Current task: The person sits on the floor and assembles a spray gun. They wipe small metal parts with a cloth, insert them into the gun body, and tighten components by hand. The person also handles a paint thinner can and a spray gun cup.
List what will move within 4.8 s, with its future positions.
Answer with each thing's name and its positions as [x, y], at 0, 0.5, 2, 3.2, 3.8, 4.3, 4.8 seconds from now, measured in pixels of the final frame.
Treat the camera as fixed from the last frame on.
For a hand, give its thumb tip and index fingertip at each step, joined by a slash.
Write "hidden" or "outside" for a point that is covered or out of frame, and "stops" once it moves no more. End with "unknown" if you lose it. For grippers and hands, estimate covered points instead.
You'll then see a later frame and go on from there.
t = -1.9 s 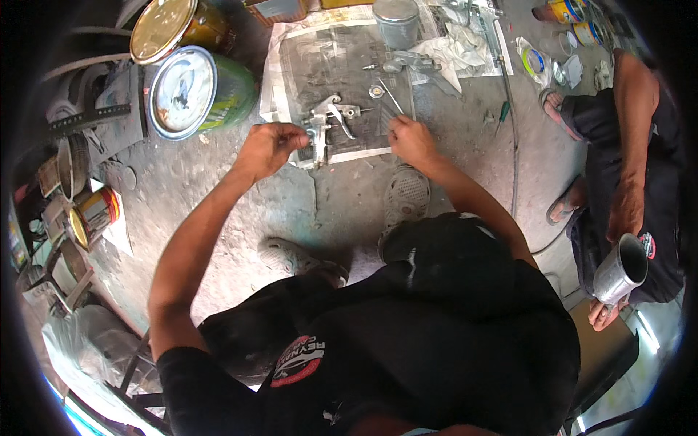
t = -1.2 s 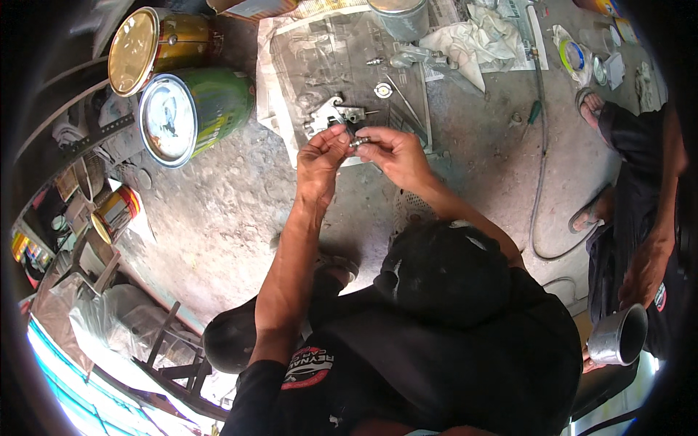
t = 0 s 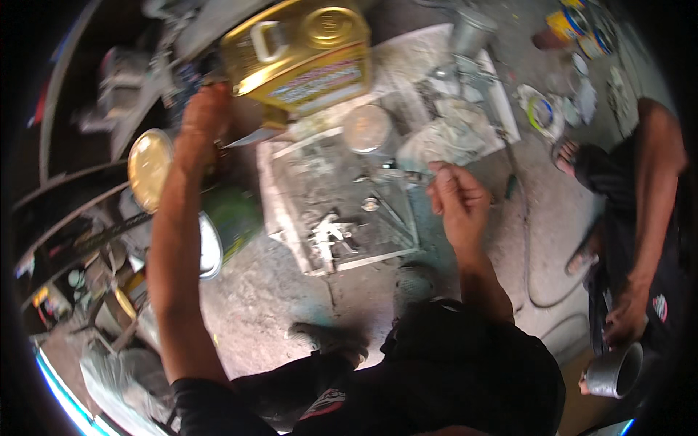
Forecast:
small metal spray gun nozzle: hidden hidden hidden hidden [242, 207] [270, 165] [273, 183]
white cloth rag: [447, 136] [447, 136] [464, 140] [286, 201] [275, 179] [314, 143] [336, 121]
left hand: [218, 103]/[216, 99] [228, 102]/[232, 100] [465, 144]/[454, 138] [200, 204]/[238, 210] [244, 183]/[257, 176] [280, 167]/[277, 154] [274, 185]/[275, 175]
right hand: [439, 174]/[428, 168] [493, 183]/[486, 180] [467, 174]/[470, 167] [307, 210]/[295, 168] [265, 182]/[258, 160] [264, 120]/[263, 114] [264, 93]/[265, 86]

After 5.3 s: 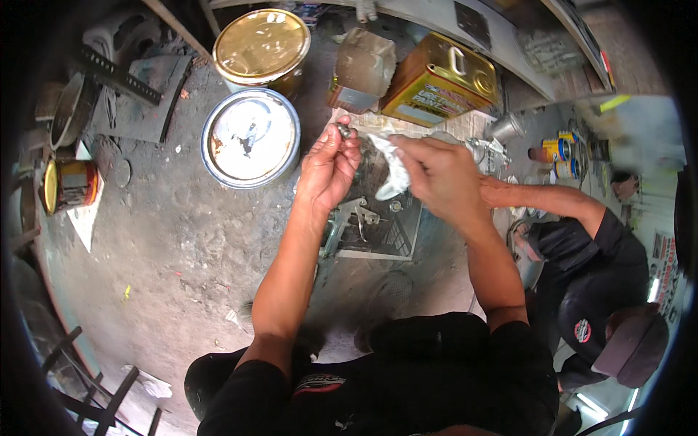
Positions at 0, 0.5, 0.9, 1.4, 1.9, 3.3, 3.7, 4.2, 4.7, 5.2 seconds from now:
small metal spray gun nozzle: [344, 130] [371, 143] [387, 149] [367, 128] [373, 140] [381, 146] [379, 171] [365, 172] [370, 172] [397, 188]
white cloth rag: [393, 169] [396, 175] [392, 193] [401, 202] [405, 194] [403, 200] [410, 205] [420, 201] [429, 206] [421, 204]
left hand: [327, 126]/[345, 122] [362, 139]/[370, 137] [382, 148]/[392, 145] [357, 123]/[380, 127] [362, 138]/[377, 133] [371, 144]/[380, 132] [381, 156]/[386, 147] [399, 168]/[398, 166] [399, 163]/[398, 165] [397, 166]/[410, 164]
right hand: [409, 155]/[398, 144] [408, 171]/[399, 154] [401, 168]/[398, 169] [404, 182]/[390, 188] [416, 182]/[417, 167] [415, 188]/[410, 181] [423, 184]/[422, 177] [431, 192]/[431, 190] [434, 187]/[431, 183] [432, 184]/[424, 172]

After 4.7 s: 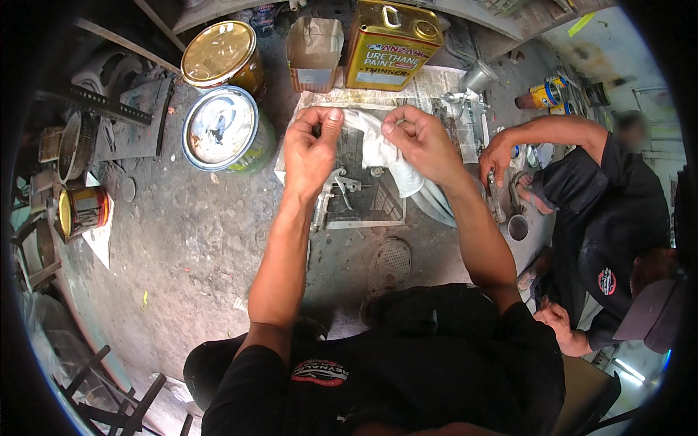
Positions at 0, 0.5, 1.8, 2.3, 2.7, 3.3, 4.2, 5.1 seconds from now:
small metal spray gun nozzle: [317, 129] [347, 139] [342, 129] [320, 116] [338, 125] [338, 130] [336, 136] [359, 132]
white cloth rag: [384, 150] [375, 150] [378, 136] [382, 195] [385, 172] [374, 170] [416, 152] [375, 156]
left hand: [341, 114]/[345, 117] [341, 118]/[356, 114] [328, 113]/[342, 123] [309, 103]/[322, 109] [318, 109]/[339, 117] [321, 117]/[341, 122] [326, 127]/[331, 124] [355, 136]/[355, 125]
right hand: [384, 131]/[383, 128] [378, 127]/[373, 120] [372, 154]/[362, 144] [364, 172]/[360, 173] [377, 144]/[373, 143] [371, 148]/[371, 146] [363, 164]/[359, 150] [376, 154]/[380, 154]

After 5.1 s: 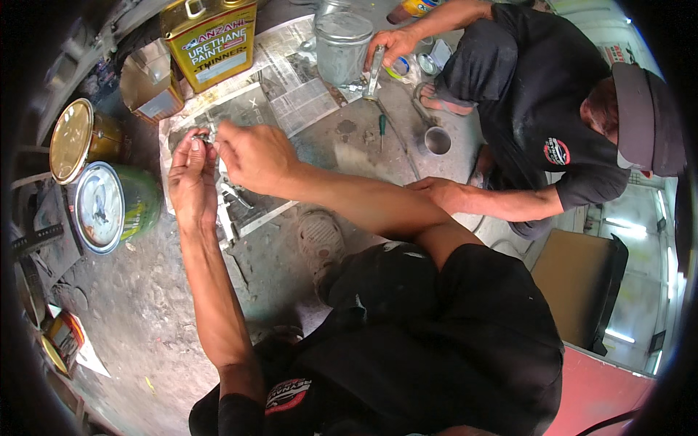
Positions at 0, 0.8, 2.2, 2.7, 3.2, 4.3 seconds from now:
small metal spray gun nozzle: [203, 137] [217, 145] [222, 178] [203, 187] hidden [220, 175]
white cloth rag: [221, 153] [254, 190] [294, 190] [294, 190] [294, 190] [265, 193]
left hand: [199, 144]/[199, 132] [207, 142]/[209, 127] [219, 181]/[219, 176] [212, 183]/[207, 180] [202, 179]/[203, 175] [212, 178]/[217, 168]
right hand: [226, 149]/[229, 146] [224, 151]/[228, 152] [250, 147]/[249, 140] [330, 115]/[340, 114] [297, 135]/[294, 127] [267, 174]/[268, 176]

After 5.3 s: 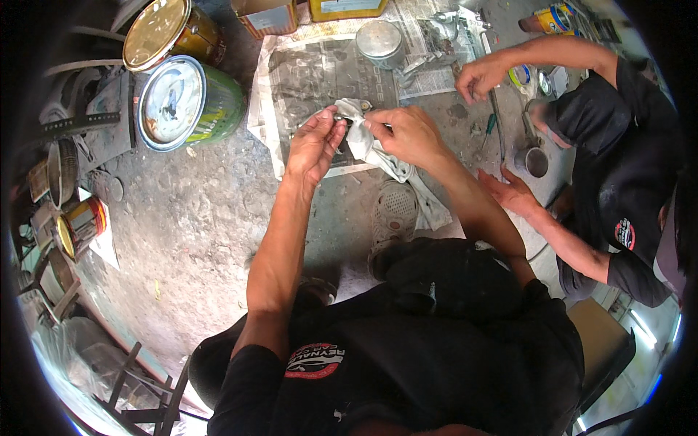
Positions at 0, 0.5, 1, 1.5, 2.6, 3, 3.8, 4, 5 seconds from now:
small metal spray gun nozzle: [338, 117] hidden hidden hidden [318, 101] [333, 106] [336, 115] [284, 91] [341, 107]
white cloth rag: [366, 140] [364, 139] [366, 138] [361, 139] [353, 123] [353, 123] [351, 153] [340, 145] [360, 152]
left hand: [327, 112]/[335, 111] [346, 117]/[351, 117] [333, 113]/[342, 113] [334, 108]/[344, 110] [304, 95]/[315, 97] [321, 96]/[326, 105] [323, 106]/[334, 106] [273, 87]/[285, 86] [330, 103]/[339, 100]
right hand: [372, 125]/[373, 128] [370, 121]/[361, 111] [366, 126]/[356, 106] [357, 125]/[350, 107] [361, 116]/[351, 103] [367, 125]/[352, 109] [347, 126]/[347, 126] [353, 130]/[347, 122] [356, 116]/[353, 113]

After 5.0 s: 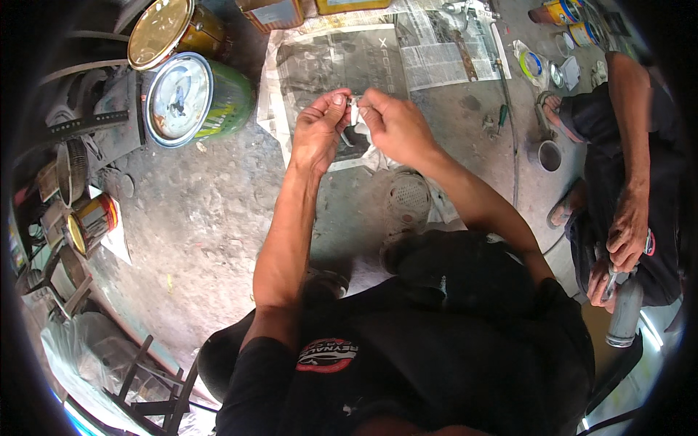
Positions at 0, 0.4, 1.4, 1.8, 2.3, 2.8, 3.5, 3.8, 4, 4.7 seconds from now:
small metal spray gun nozzle: [350, 99] [354, 89] [360, 95] [349, 97] [350, 101] [334, 94] [340, 98] [333, 99] [339, 98] [329, 111]
white cloth rag: [371, 144] [372, 136] [368, 137] [368, 136] [366, 135] [370, 129] [370, 131] [366, 133] [365, 131] [365, 137]
left hand: [339, 95]/[348, 92] [342, 92]/[345, 84] [348, 96]/[351, 87] [328, 89]/[342, 99] [336, 92]/[337, 83] [331, 98]/[332, 78] [343, 106]/[339, 91] [328, 100]/[331, 87] [332, 101]/[334, 89] [343, 110]/[345, 112]
right hand: [366, 108]/[363, 105] [372, 105]/[375, 102] [376, 111]/[372, 111] [372, 111]/[373, 108] [362, 119]/[365, 119] [375, 107]/[377, 106] [376, 110]/[379, 108] [371, 114]/[373, 111] [372, 114]/[373, 111] [370, 128]/[360, 122]

